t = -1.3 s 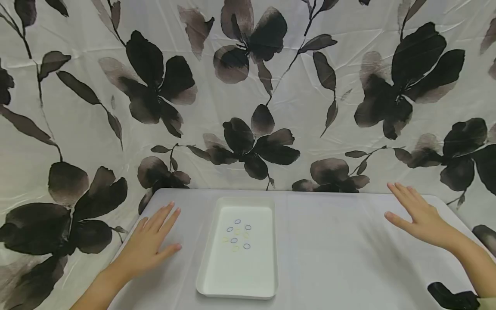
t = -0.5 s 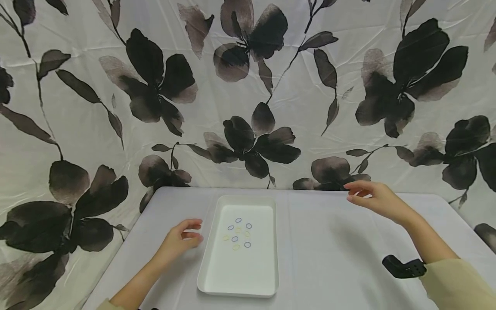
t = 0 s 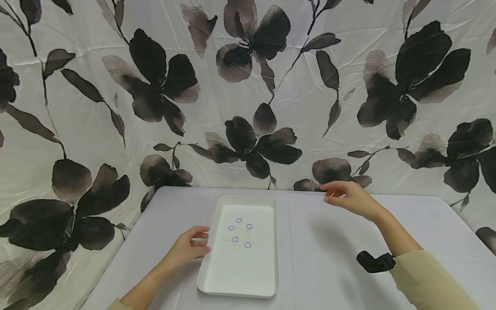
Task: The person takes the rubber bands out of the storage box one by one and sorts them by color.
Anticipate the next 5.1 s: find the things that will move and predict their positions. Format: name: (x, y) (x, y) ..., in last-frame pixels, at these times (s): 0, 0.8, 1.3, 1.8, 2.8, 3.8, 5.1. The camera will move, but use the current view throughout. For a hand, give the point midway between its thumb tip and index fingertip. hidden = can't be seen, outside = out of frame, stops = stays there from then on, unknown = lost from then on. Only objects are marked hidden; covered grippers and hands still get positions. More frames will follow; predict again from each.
right hand: (314, 194) (280, 195) (264, 197) (245, 206) (242, 223) (242, 226) (246, 218)

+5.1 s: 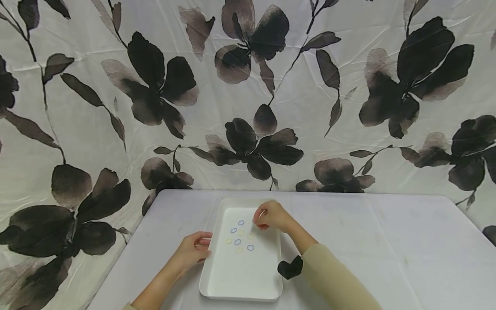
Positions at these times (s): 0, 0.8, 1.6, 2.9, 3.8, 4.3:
purple rubber band: (254, 223) (276, 217) (293, 214) (297, 221) stops
right hand: (248, 220) (267, 212) (284, 211) (290, 218) (294, 215) (289, 207)

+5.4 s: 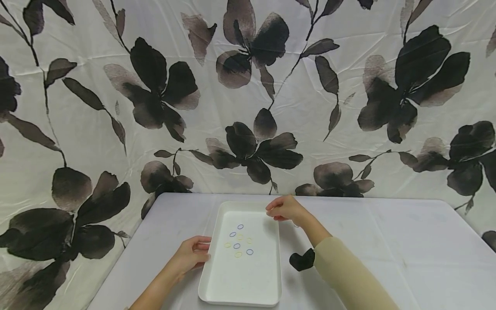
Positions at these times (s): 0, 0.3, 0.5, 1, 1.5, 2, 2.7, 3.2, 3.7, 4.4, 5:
purple rubber band: (240, 226) (240, 226) (240, 226) (240, 226) (240, 226) (240, 226) (240, 228) (235, 228) (240, 222) (253, 220) (269, 216)
right hand: (260, 210) (252, 213) (246, 216) (240, 222) (234, 223) (234, 225) (234, 226) (229, 224) (234, 220) (246, 217) (260, 215)

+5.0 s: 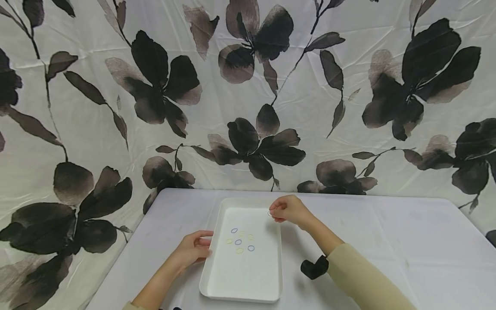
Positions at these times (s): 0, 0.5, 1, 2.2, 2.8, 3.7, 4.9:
purple rubber band: (270, 213) (282, 214) (294, 215) (306, 221) stops
right hand: (262, 212) (275, 212) (285, 213) (298, 219) (299, 219) (295, 212) (249, 233)

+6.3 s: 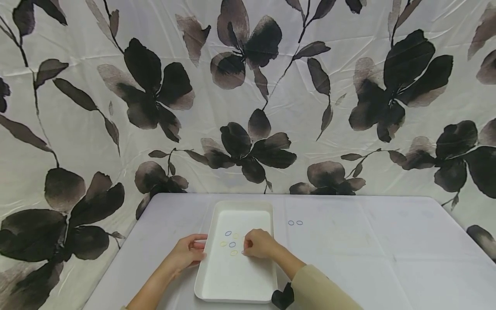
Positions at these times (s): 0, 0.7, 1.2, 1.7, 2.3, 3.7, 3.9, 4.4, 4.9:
purple rubber band: (244, 251) (246, 250) (251, 242) (257, 236) (268, 228) (295, 220) (299, 220) (306, 220) (306, 222)
right hand: (238, 250) (242, 247) (245, 242) (251, 235) (261, 227) (288, 219) (291, 219) (298, 220) (299, 221)

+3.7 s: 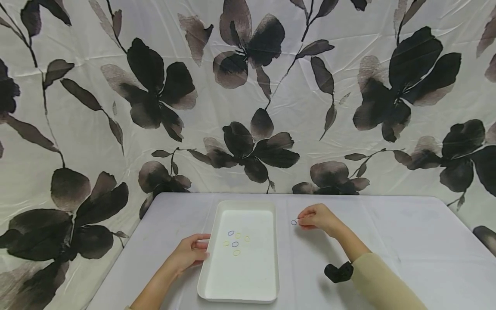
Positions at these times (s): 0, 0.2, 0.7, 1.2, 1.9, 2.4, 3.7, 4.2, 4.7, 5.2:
purple rubber band: (298, 220) (302, 220) (309, 220) stops
right hand: (291, 219) (294, 219) (301, 220) (302, 221) (303, 220) (304, 220) (270, 205) (254, 210) (243, 220) (241, 228)

